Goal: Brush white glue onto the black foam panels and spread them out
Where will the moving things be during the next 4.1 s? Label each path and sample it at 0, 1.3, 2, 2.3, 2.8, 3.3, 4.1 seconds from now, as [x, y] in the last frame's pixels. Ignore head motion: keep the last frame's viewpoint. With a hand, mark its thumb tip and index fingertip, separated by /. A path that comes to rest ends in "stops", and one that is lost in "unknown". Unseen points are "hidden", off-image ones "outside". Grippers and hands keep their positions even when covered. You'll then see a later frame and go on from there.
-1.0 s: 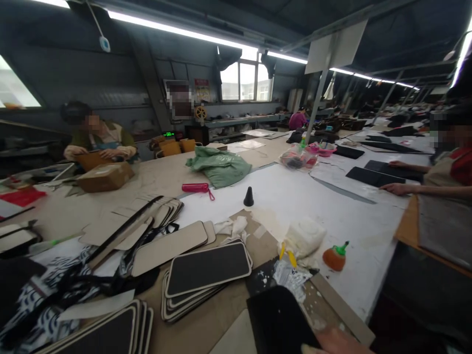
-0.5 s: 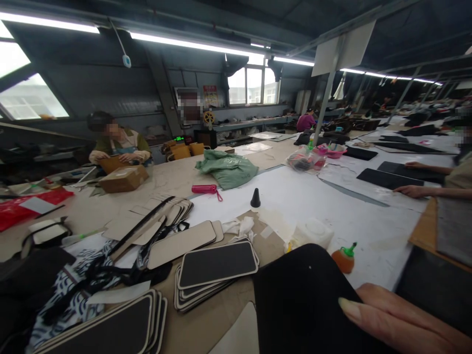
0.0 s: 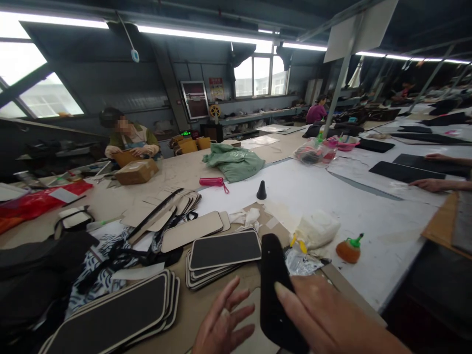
black foam panel: [277, 290] [231, 326] [234, 346] [234, 346] [235, 344] [233, 347] [233, 352]
beige backing panel: hidden [231, 332] [241, 350] [239, 352] [241, 351] [239, 353] outside
left hand: [220, 306]/[236, 278] [189, 339]/[190, 331] outside outside/[193, 353] outside/[192, 353] outside/[192, 353] outside
right hand: [275, 309]/[265, 317] [265, 289]/[267, 298] [268, 308]/[269, 313] [269, 307]/[268, 313] [269, 307]/[267, 310] [270, 306]/[272, 315] [270, 307]/[273, 318]

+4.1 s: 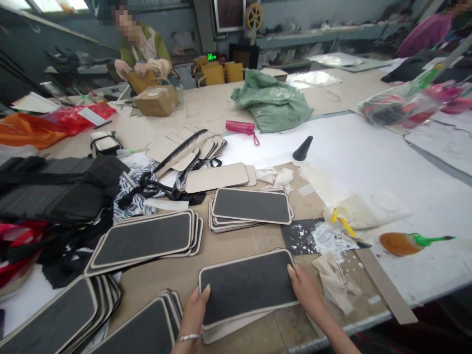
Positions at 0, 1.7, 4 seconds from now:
black foam panel: [248, 287] [251, 207] [251, 207]
left hand: [211, 286]/[212, 280] outside unknown
right hand: [289, 267]/[289, 274] [260, 282]/[266, 288] unknown

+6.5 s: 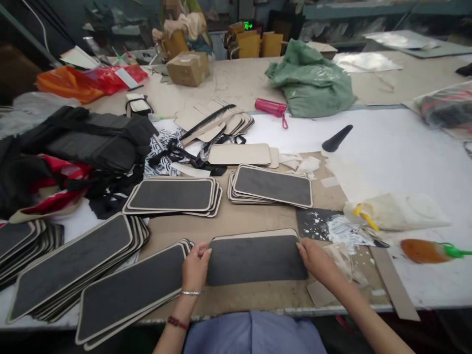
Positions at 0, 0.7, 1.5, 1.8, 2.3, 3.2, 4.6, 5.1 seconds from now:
beige backing panel: [255, 234] [255, 234] [255, 234] [255, 234] [255, 234] [255, 234] [258, 255] [256, 255]
left hand: [209, 250]/[208, 247] [214, 246]/[212, 244] [213, 250]/[212, 243] [213, 251]/[212, 245] [212, 251]/[211, 244] [240, 265]/[238, 244] [205, 263]/[207, 252] [211, 264]/[212, 253]
right hand: [299, 246]/[302, 252] [297, 240]/[299, 245] [295, 240]/[299, 245] [296, 240]/[299, 245] [294, 241]/[299, 244] [290, 239]/[297, 239] [300, 252]/[299, 246] [304, 252]/[297, 247]

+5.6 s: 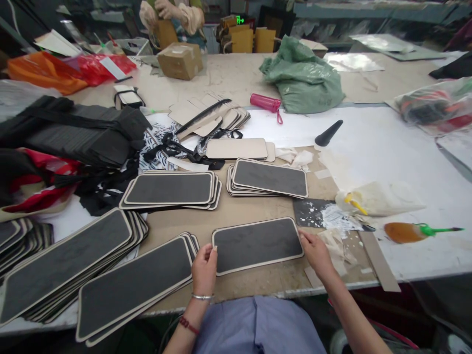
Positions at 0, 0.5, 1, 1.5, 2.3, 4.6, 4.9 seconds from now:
black foam panel: [257, 245] [257, 243] [263, 245] [271, 222] [256, 242] [263, 247] [259, 254]
beige backing panel: [257, 245] [257, 244] [264, 245] [273, 221] [256, 242] [264, 246] [260, 253]
left hand: [216, 247]/[215, 246] [212, 243]/[214, 244] [211, 244]/[214, 246] [207, 248]/[212, 256] [256, 248]/[245, 229] [214, 246]/[214, 252] [212, 247]/[214, 244]
right hand: [301, 236]/[296, 233] [290, 236]/[285, 242] [292, 241]/[292, 246] [307, 231]/[304, 227] [279, 254]/[279, 251] unknown

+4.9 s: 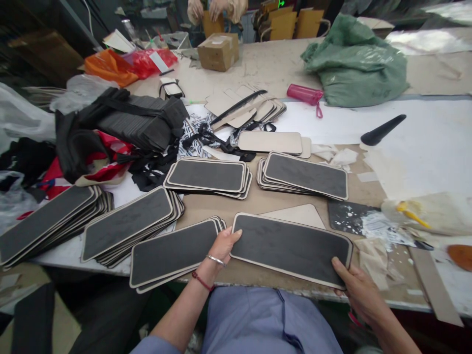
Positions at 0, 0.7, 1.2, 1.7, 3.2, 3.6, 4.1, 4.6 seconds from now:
black foam panel: [291, 248] [287, 249] [283, 248] [280, 244] [282, 247] [290, 231] [310, 176] [310, 176]
beige backing panel: [291, 248] [287, 249] [283, 248] [280, 244] [282, 247] [290, 231] [310, 176] [310, 176]
left hand: [246, 232]/[245, 231] [243, 230]/[243, 234] [244, 229]/[243, 239] [251, 229]/[251, 230] [247, 223]/[249, 231] [262, 214]/[259, 215] [264, 173]/[262, 171] [232, 245]/[234, 249]
right hand: [330, 259]/[327, 263] [326, 260]/[323, 264] [327, 259]/[325, 266] [324, 257]/[322, 262] [324, 261]/[324, 266] [338, 238]/[340, 250] [358, 190]/[357, 193] unknown

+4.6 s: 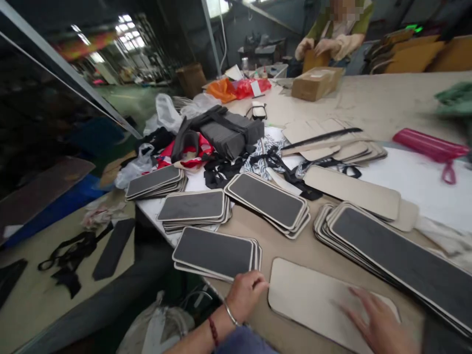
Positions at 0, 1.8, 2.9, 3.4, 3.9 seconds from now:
stack of black and beige panels: [215, 254] [192, 234] [185, 206] [188, 213] [216, 210]
stack of black and beige panels: [193, 208] [193, 208] [193, 208] [185, 218] [212, 219]
left hand: [263, 285]/[265, 291] [148, 231]/[154, 234] [168, 200]/[173, 210] unknown

